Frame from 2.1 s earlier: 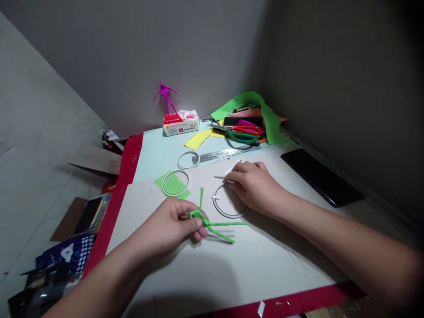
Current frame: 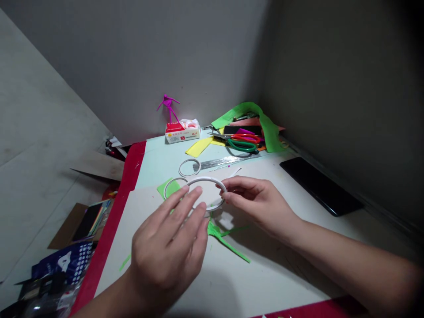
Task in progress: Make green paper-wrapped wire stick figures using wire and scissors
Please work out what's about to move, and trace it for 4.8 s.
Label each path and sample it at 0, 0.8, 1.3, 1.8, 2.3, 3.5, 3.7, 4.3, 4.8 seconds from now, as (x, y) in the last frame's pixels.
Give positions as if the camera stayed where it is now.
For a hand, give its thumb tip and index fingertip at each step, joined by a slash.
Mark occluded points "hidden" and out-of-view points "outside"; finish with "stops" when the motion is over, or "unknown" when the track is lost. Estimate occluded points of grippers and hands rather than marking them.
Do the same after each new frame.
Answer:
green paper-wrapped wire stick figure: (213, 230) (213, 230) (213, 230) (213, 230) (213, 230) (213, 230) (213, 230) (202, 221) (203, 227)
white double-sided tape roll: (206, 194) (208, 197) (198, 216) (200, 221) (201, 226) (227, 191) stops
small strip of white tape: hidden hidden hidden hidden hidden (226, 219) (226, 213) (217, 214) (218, 225)
left hand: (199, 225)/(214, 207) (209, 221)/(214, 211) (219, 230)/(223, 252) (215, 231)/(218, 252) (213, 234)/(214, 258) (194, 204)/(200, 199) (193, 198)/(194, 191) (200, 209)/(210, 230) (210, 218)/(214, 237)
right hand: (223, 196)/(217, 190) (221, 212)/(213, 206) (226, 222)/(215, 202) (222, 215)/(221, 219) (229, 226)/(225, 233) (238, 230)/(229, 222) (232, 217)/(227, 215) (237, 217)/(227, 230) (223, 229)/(224, 227)

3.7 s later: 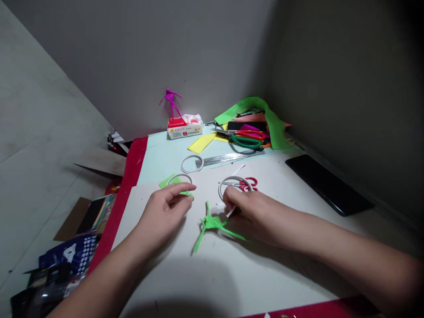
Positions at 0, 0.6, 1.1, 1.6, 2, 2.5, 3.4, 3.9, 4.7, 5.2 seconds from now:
green paper-wrapped wire stick figure: (211, 223) (207, 221) (209, 227) (211, 224) (212, 223) (214, 221) (215, 221) (213, 219) (208, 213) (205, 211)
small strip of white tape: (231, 212) (223, 214) (223, 225) (220, 217) (218, 210) (215, 211) (215, 211) (215, 213) (206, 206) (203, 204)
left hand: (197, 195)/(197, 189) (205, 208)/(214, 230) (215, 218)/(219, 237) (216, 213)/(217, 238) (217, 213)/(226, 226) (219, 213)/(228, 228) (218, 213)/(228, 230) (222, 217)/(231, 227) (212, 211)/(216, 226) (210, 212)/(214, 221)
right hand: (237, 216)/(232, 214) (245, 217)/(233, 230) (228, 229)/(231, 228) (232, 233)/(225, 248) (229, 208)/(230, 214) (226, 213)/(225, 222) (223, 213)/(223, 221) (225, 212)/(223, 221) (226, 216)/(211, 208) (230, 224)/(209, 206)

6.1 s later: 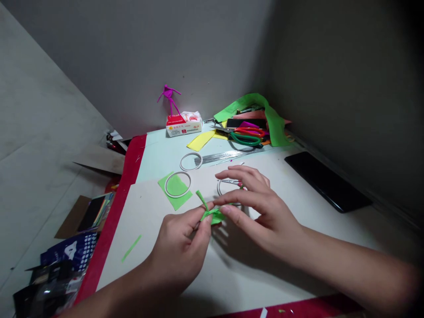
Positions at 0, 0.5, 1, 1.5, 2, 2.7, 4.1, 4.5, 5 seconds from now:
green paper-wrapped wire stick figure: (213, 215) (214, 219) (214, 222) (214, 220) (211, 222) (211, 226) (213, 229) (212, 228) (213, 217)
small strip of white tape: (206, 205) (211, 210) (215, 216) (214, 215) (213, 219) (213, 224) (214, 225) (216, 222) hidden
left hand: (211, 217)/(219, 228) (215, 218)/(226, 228) (216, 217)/(229, 217) (215, 219)/(218, 234) (216, 225)/(209, 243) (212, 240)/(217, 253) (216, 230)/(220, 251) (215, 224)/(221, 248) (212, 224)/(220, 220)
right hand: (227, 204)/(217, 208) (223, 213)/(225, 216) (219, 215)/(218, 219) (223, 209)/(219, 219) (223, 221)/(222, 225) (220, 227)/(221, 231) (222, 227)/(221, 231) (222, 225)/(219, 227) (227, 205)/(222, 212)

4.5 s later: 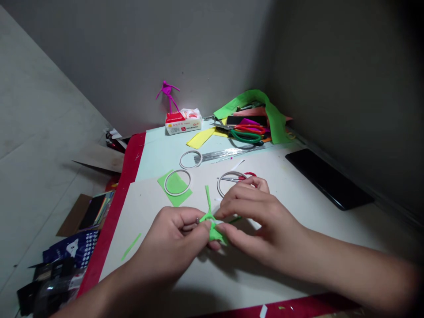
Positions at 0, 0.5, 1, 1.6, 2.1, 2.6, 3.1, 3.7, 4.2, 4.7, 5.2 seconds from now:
green paper-wrapped wire stick figure: (212, 226) (212, 215) (213, 212) (215, 208) stops
left hand: (214, 223)/(221, 247) (212, 223)/(220, 218) (204, 219)/(217, 211) (201, 219)/(211, 206) (207, 226)/(217, 209) (203, 226)/(217, 210) (207, 223)/(216, 210) (208, 220)/(212, 208) (207, 221)/(213, 208) (207, 222)/(215, 211) (209, 224)/(218, 210)
right hand: (221, 224)/(219, 226) (227, 204)/(222, 210) (217, 215)/(214, 190) (242, 193)/(250, 183) (217, 214)/(217, 222) (217, 210)/(216, 220) (216, 215)/(216, 216) (216, 215)/(215, 216) (215, 213)/(215, 216) (217, 213)/(216, 216) (219, 215)/(219, 217)

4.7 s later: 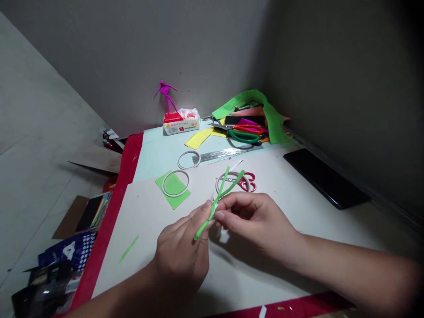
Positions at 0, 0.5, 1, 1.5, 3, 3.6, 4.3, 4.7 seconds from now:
green paper-wrapped wire stick figure: (213, 209) (214, 210) (217, 210) (217, 211) (209, 207) (212, 221) (210, 226) (210, 224)
left hand: (206, 223)/(214, 212) (207, 226)/(216, 211) (209, 223)/(218, 210) (208, 225)/(216, 209) (197, 212)/(206, 212) (211, 213)/(220, 220) (207, 215)/(220, 234) (207, 212)/(220, 227)
right hand: (216, 214)/(215, 217) (217, 216)/(217, 218) (224, 220)/(222, 219) (221, 216)/(221, 217) (231, 220)/(231, 223) (234, 211)/(221, 208) (243, 242)/(231, 230) (230, 215)/(230, 219)

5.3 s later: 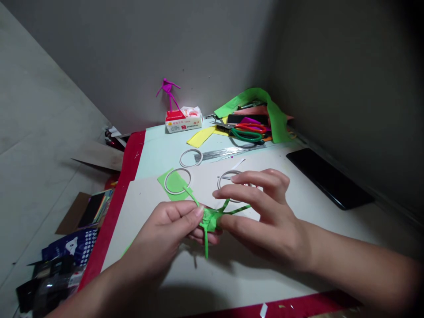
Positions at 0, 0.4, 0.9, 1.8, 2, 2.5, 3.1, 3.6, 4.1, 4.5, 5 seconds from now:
left hand: (212, 209)/(221, 225) (218, 213)/(220, 230) (217, 216)/(206, 229) (209, 211)/(210, 229) (210, 213)/(210, 232) (211, 212)/(201, 237) (221, 225)/(224, 243) (219, 211)/(217, 234) (219, 213)/(217, 234) (225, 225)/(216, 241) (232, 228)/(221, 239)
right hand: (226, 219)/(223, 224) (226, 219)/(218, 224) (230, 241)/(218, 240) (231, 216)/(224, 222) (230, 217)/(225, 223) (224, 214)/(224, 220) (228, 210)/(226, 210) (230, 219)/(228, 219) (227, 217)/(226, 211) (227, 215)/(227, 211) (229, 209)/(229, 209)

